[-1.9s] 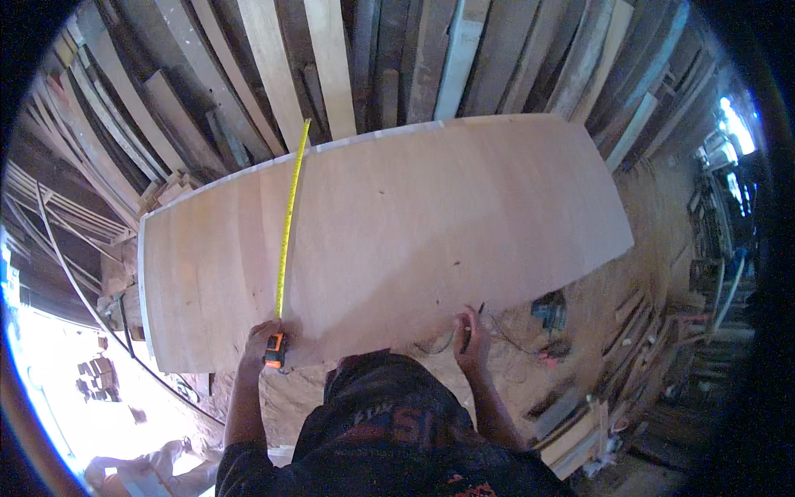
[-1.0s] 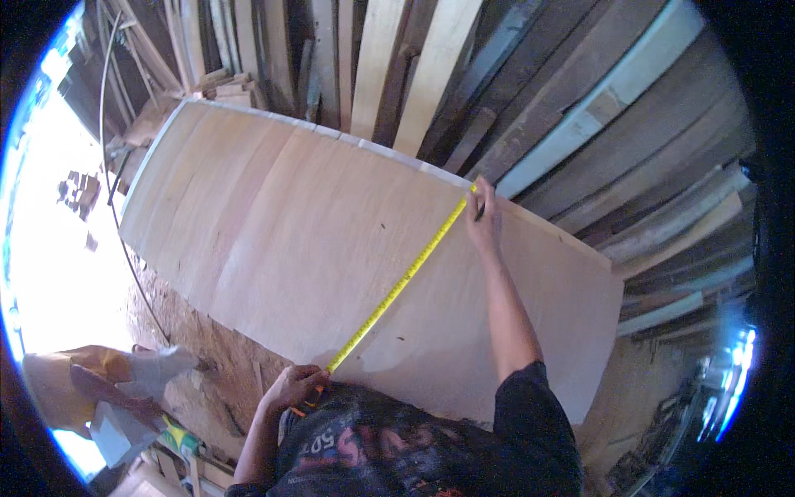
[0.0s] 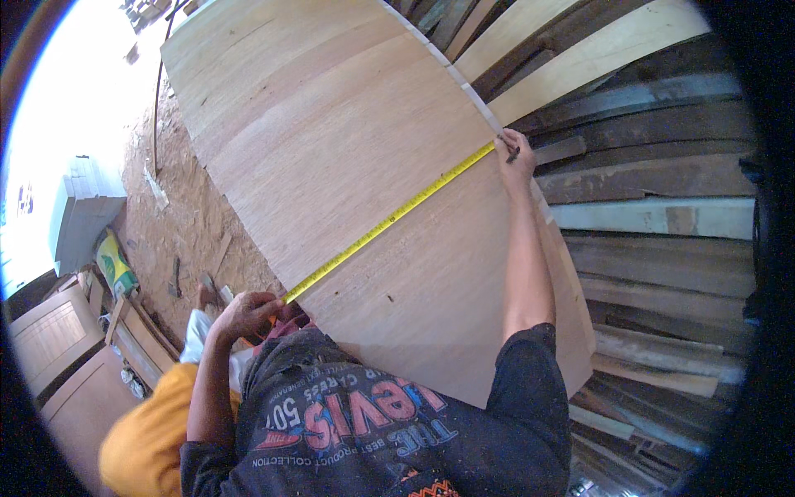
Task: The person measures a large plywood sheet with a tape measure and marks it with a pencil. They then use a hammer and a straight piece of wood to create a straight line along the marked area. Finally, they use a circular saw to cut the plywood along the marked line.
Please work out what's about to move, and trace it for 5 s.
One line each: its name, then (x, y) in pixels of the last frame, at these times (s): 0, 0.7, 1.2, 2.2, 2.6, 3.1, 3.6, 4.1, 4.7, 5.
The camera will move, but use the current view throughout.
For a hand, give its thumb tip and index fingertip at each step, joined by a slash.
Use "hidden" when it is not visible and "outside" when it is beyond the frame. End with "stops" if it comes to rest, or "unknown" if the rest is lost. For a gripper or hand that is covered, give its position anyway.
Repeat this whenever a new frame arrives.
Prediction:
orange and black tape measure: (261, 326) (263, 322) (266, 321) (263, 320) (262, 320) (262, 319) (263, 318) (261, 318) (267, 322) (278, 321)
dark pencil: (511, 153) (521, 149) (371, 208) (353, 211) (353, 210) (352, 209) (352, 209) (353, 209) (355, 210) (408, 216)
right hand: (496, 141)/(504, 130) (515, 131)/(524, 122) (345, 229)/(343, 227) (339, 238)/(345, 236) (338, 240)/(343, 236) (338, 239)/(341, 235) (337, 239)/(342, 234) (338, 238)/(342, 234) (337, 235)/(342, 231) (372, 219)/(368, 218)

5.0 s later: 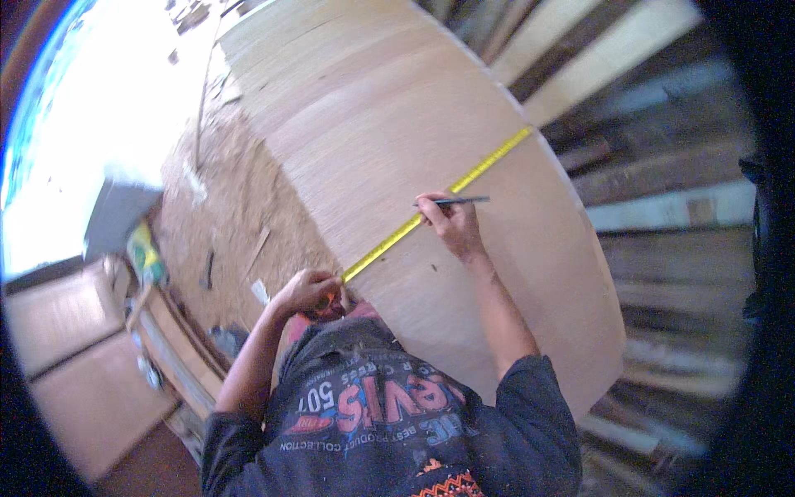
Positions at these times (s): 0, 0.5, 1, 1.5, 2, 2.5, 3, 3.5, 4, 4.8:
orange and black tape measure: (323, 302) (342, 330) (355, 375) (411, 374) (401, 365) (417, 383) (458, 441) (459, 439) (460, 437) (463, 453)
dark pencil: (455, 200) (510, 412) (508, 438) (517, 422) (508, 424) (522, 423) hidden hidden hidden (585, 391)
large plywood sheet: (410, 174) (410, 174) (410, 174) (503, 284) (496, 279) (475, 276) (531, 328) (523, 315) (521, 315) (516, 339)
left hand: (336, 282)/(331, 292) (366, 314)/(362, 326) (371, 359)/(376, 363) (421, 353)/(421, 358) (409, 345)/(410, 354) (422, 364)/(426, 368) (460, 426)/(461, 429) (461, 422)/(462, 424) (459, 423)/(461, 423) (476, 443)/(470, 443)
right hand: (423, 201)/(418, 201) (517, 405)/(529, 401) (514, 430)/(531, 435) (519, 413)/(516, 410) (508, 415)/(507, 414) (517, 417)/(521, 414) (595, 364)/(593, 352) (593, 353)/(588, 340) (593, 351)/(591, 339) (586, 384)/(586, 381)

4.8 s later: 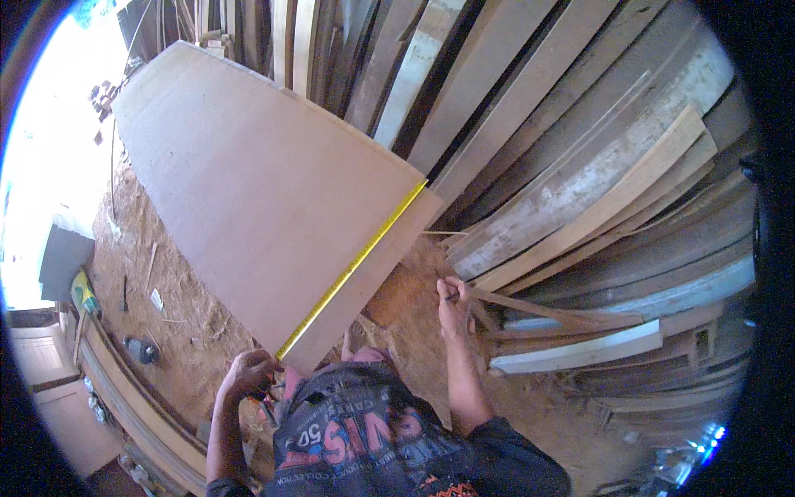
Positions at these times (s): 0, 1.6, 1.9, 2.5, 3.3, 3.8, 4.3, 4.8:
dark pencil: (450, 293) (329, 275) stops
right hand: (440, 281)/(445, 281) (319, 302)/(324, 300) stops

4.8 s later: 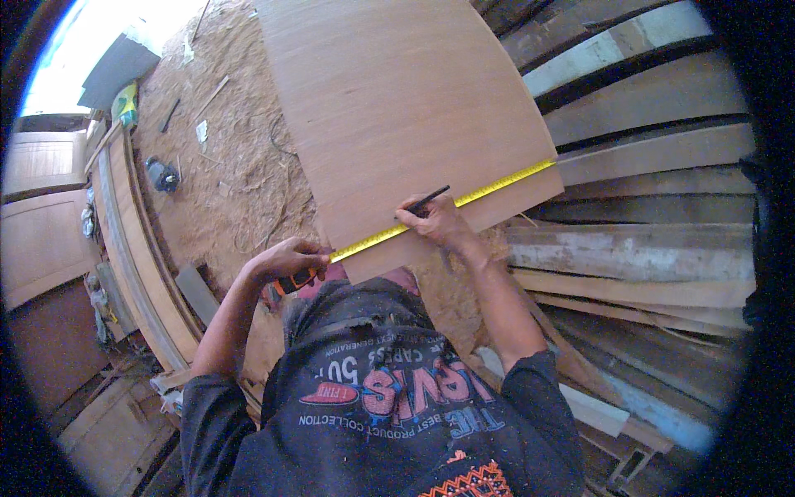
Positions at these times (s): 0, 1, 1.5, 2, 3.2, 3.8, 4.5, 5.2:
orange and black tape measure: (296, 281) (271, 229) (194, 193) (178, 107) outside outside outside outside
dark pencil: (427, 199) (372, 216) (233, 145) (190, 58) hidden hidden hidden hidden
left hand: (328, 262)/(324, 272) (302, 222)/(298, 232) (212, 167)/(221, 181) (189, 93)/(200, 104) outside unknown
right hand: (400, 215)/(402, 213) (365, 208)/(365, 198) (217, 142)/(215, 134) (182, 67)/(178, 59) outside outside outside outside

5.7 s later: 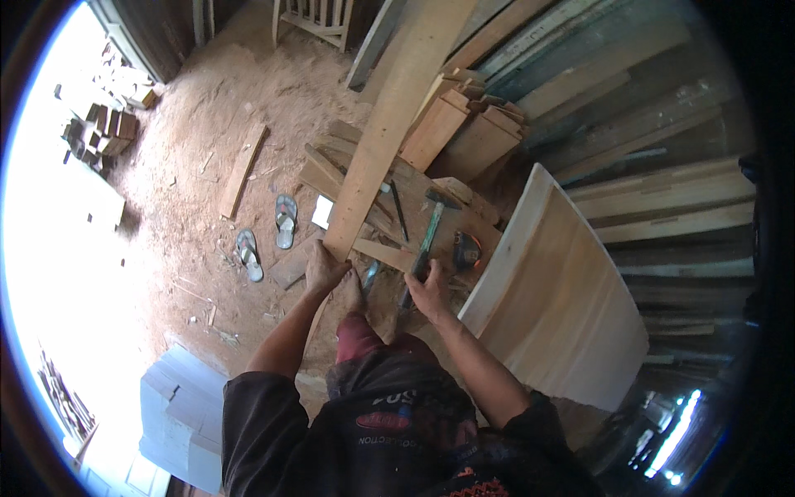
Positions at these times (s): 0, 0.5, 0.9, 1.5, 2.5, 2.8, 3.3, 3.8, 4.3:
long straight wooden strip: (373, 162) (380, 193) (514, 278) (540, 362) (590, 367) (595, 366) (588, 360) (556, 334) (548, 330)
hammer with green and black handle: (430, 239) (495, 284) (530, 379) (514, 432) (542, 413) (557, 405) (614, 372) (606, 329) (607, 338)
left hand: (346, 263)/(325, 249) (355, 286)/(325, 260) (422, 339)/(407, 306) (495, 357)/(517, 330) (557, 362)/(580, 345) (567, 365)/(581, 348) (574, 378)/(588, 358) (545, 339)/(555, 319) (545, 337)/(556, 322)
right hand: (408, 271)/(422, 264) (461, 313)/(469, 312) (497, 382)/(496, 386) (491, 428)/(487, 431) (519, 412)/(512, 414) (534, 408)/(532, 412) (595, 379)/(594, 376) (589, 334)/(601, 323) (566, 358)/(580, 337)

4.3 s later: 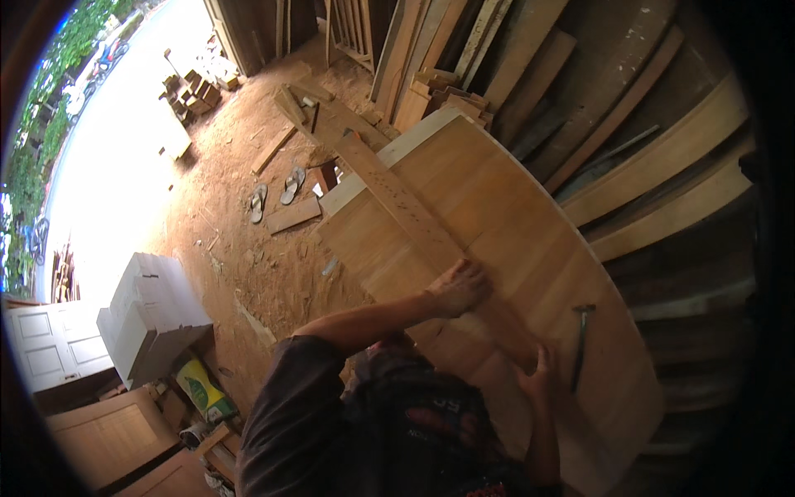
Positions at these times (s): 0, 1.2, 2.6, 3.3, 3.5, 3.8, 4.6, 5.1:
long straight wooden strip: (466, 283) (481, 314) (529, 375) (562, 405) stops
left hand: (471, 305)/(486, 286) (477, 330)/(499, 313) (442, 304)/(460, 283) (489, 345)/(514, 326) (492, 345)/(514, 329) (491, 342)/(513, 326) (494, 347)/(513, 327) (498, 351)/(515, 331)
right hand: (516, 368)/(540, 342) (522, 388)/(544, 365) (527, 410)/(554, 397) (565, 429)/(578, 417) stops

